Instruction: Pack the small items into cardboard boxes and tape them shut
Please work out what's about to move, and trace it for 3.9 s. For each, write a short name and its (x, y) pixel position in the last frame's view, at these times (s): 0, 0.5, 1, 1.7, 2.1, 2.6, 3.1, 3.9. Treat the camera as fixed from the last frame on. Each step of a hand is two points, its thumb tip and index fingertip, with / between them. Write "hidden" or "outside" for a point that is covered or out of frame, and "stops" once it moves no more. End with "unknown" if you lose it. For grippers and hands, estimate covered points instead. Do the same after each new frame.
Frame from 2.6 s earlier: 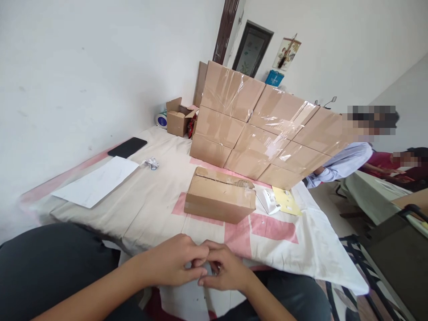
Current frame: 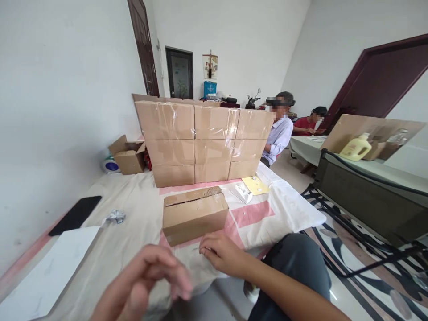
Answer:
long brown cardboard box: (195, 215) (195, 215) (195, 215) (195, 215) (195, 215) (195, 215) (202, 210) (206, 208)
right hand: (203, 252)/(202, 258) (197, 259)/(194, 266) unknown

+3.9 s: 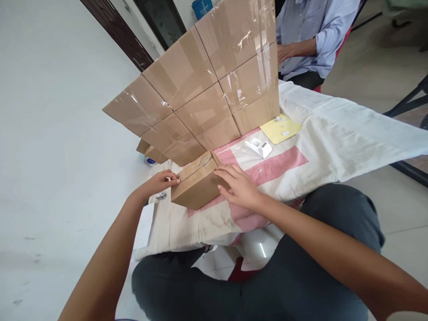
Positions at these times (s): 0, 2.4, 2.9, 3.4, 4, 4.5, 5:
small blue-bordered label sticker: hidden (230, 158) (229, 161) (220, 219) (210, 218) (211, 218) (214, 219)
left hand: (180, 183)/(174, 185) (190, 197)/(180, 184) (182, 196)/(178, 193) unknown
right hand: (220, 187)/(213, 176) (231, 160)/(229, 158) (228, 163)/(229, 166) (224, 221)/(216, 221) (219, 221)/(201, 212) (220, 221)/(204, 216) (222, 221)/(208, 220)

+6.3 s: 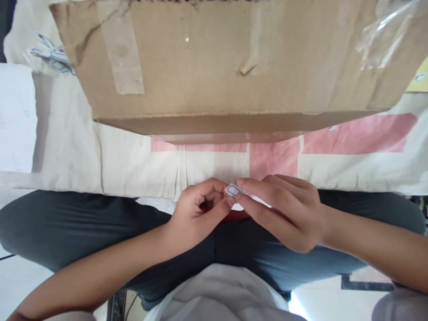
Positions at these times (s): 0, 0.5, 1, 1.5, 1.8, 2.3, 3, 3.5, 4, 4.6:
small blue-bordered label sticker: (233, 190) (234, 190) (234, 188) (235, 190) (234, 187) (235, 188) (236, 191) (238, 192) (241, 196) (244, 195)
left hand: (233, 197)/(230, 202) (235, 197)/(231, 203) (236, 197)/(231, 205) (234, 199)/(231, 204) (233, 197)/(231, 201) (233, 198)/(231, 202) (230, 200)/(232, 204) stops
right hand: (251, 204)/(244, 210) (248, 201)/(243, 204) (247, 201)/(244, 206) (248, 196)/(242, 203) (248, 196)/(241, 200) (246, 197)/(239, 199) (249, 194)/(247, 200) (245, 197)/(250, 201) (248, 194)/(253, 197) (253, 195)/(257, 197)

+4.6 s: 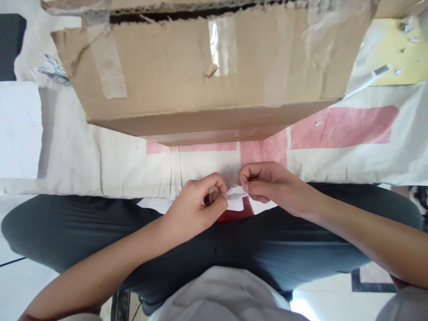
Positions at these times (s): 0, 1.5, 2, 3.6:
small blue-bordered label sticker: (235, 190) (231, 190) (272, 159) (234, 184)
left hand: (221, 198)/(222, 201) (231, 193)/(227, 199) (228, 193)/(225, 193) (232, 190)/(218, 202)
right hand: (243, 189)/(247, 191) (240, 191)/(248, 196) (278, 168)/(299, 166) (248, 180)/(244, 188)

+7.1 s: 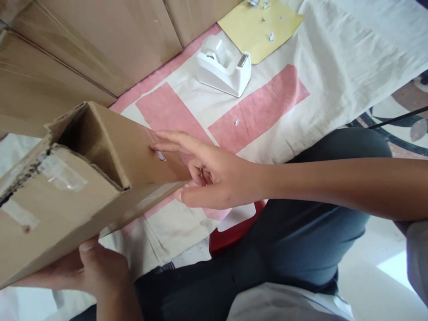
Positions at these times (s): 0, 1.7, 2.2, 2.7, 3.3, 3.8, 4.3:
long brown cardboard box: (84, 183) (75, 125) outside outside stops
small blue-bordered label sticker: (160, 156) hidden hidden hidden outside stops
right hand: (177, 195)/(149, 135) (193, 153)/(160, 28) outside outside (177, 231)/(162, 240) (175, 230)/(168, 239) (177, 224)/(172, 230)

